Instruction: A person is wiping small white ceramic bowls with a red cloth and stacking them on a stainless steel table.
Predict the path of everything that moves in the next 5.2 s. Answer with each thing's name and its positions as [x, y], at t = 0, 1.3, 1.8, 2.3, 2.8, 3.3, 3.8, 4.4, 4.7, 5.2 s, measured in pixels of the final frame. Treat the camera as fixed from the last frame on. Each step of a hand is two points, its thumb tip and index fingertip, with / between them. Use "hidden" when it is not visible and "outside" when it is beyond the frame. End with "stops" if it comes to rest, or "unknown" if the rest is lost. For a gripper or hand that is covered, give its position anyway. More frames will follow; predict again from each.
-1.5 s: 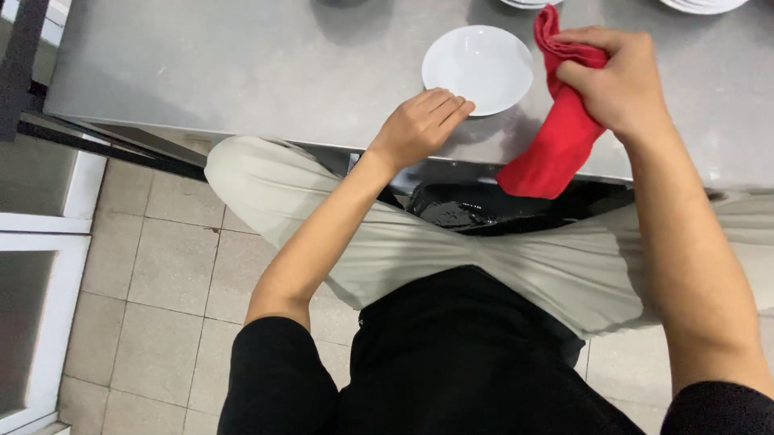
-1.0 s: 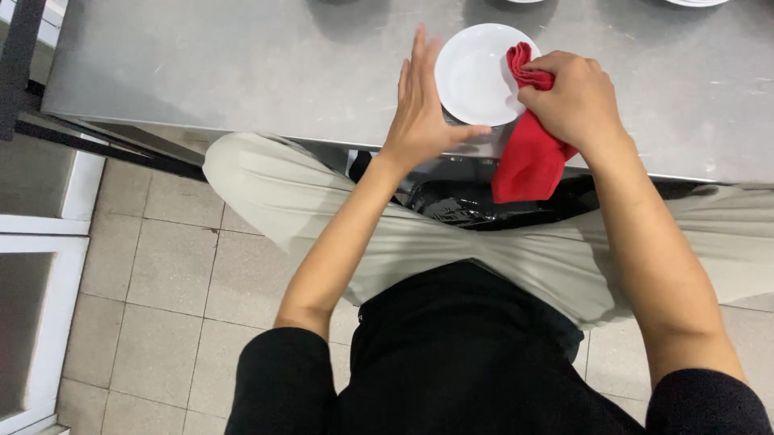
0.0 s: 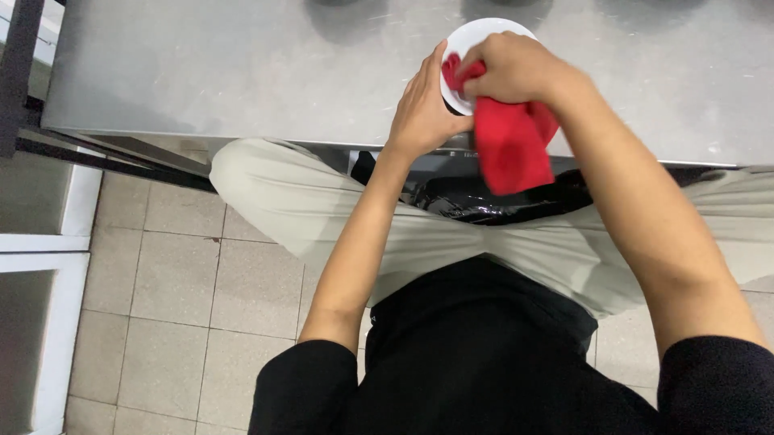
red cloth: [508, 130] [522, 125] [554, 120] [547, 128] [532, 126] [518, 116] [536, 117] [544, 128] [537, 141] [495, 125]
right hand: [479, 91]/[471, 81] [495, 66]/[495, 54] [510, 61]/[526, 57] [507, 94]/[510, 82] [485, 99]/[467, 83] [474, 83]/[464, 50] [504, 58]/[500, 46] [503, 105]/[484, 94] [491, 113]/[477, 94] [460, 61]/[453, 50]

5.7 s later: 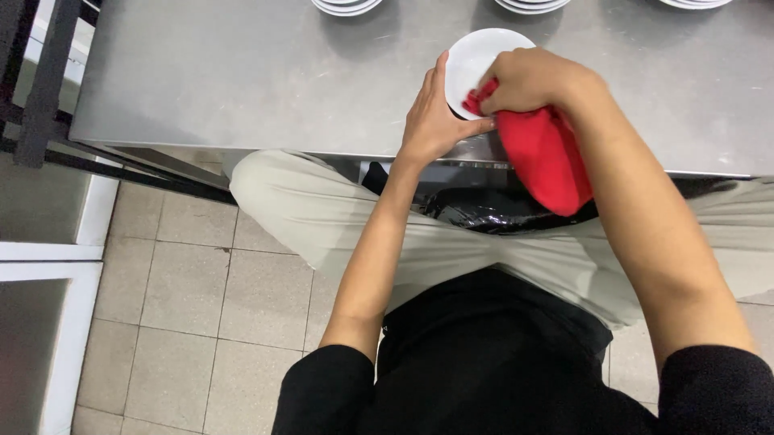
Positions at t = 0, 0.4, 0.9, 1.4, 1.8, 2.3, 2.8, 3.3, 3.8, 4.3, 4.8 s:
small white ceramic bowl: [492, 75] [492, 76] [491, 76] [481, 65] [478, 72] [469, 60] [462, 62] [464, 56] [475, 57] [483, 62] [441, 48]
red cloth: [538, 147] [514, 126] [566, 135] [539, 126] [508, 127] [469, 123] [505, 130] [521, 143] [530, 141] [518, 122] [511, 134]
left hand: [493, 129]/[444, 52] [491, 126]/[444, 52] [505, 139]/[479, 71] [482, 94]/[483, 77] [459, 91]/[467, 82] [444, 91]/[457, 80] [419, 80]/[439, 69] [424, 77]/[445, 57] [436, 77]/[457, 58] [447, 85]/[464, 76] [386, 75]/[408, 49]
right hand: [492, 109]/[484, 94] [505, 55]/[521, 44] [547, 86]/[526, 75] [547, 81]/[541, 45] [519, 68]/[518, 34] [467, 113]/[457, 73] [498, 102]/[499, 55] [507, 101]/[505, 63] [511, 99]/[516, 59] [511, 69]/[513, 20] [497, 99]/[502, 47]

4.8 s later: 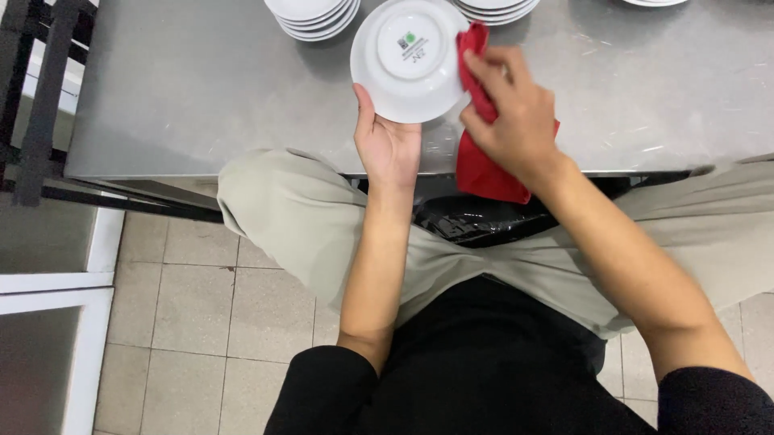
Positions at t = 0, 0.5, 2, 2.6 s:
small white ceramic bowl: [411, 58] [384, 61] [367, 58] outside
red cloth: [486, 139] [462, 154] [499, 162] [492, 169]
left hand: [359, 89]/[378, 61] [352, 80]/[362, 66] [347, 68]/[359, 48] outside
right hand: [470, 105]/[468, 54] [403, 126]/[392, 107] [454, 117]/[440, 93] [447, 109]/[443, 96]

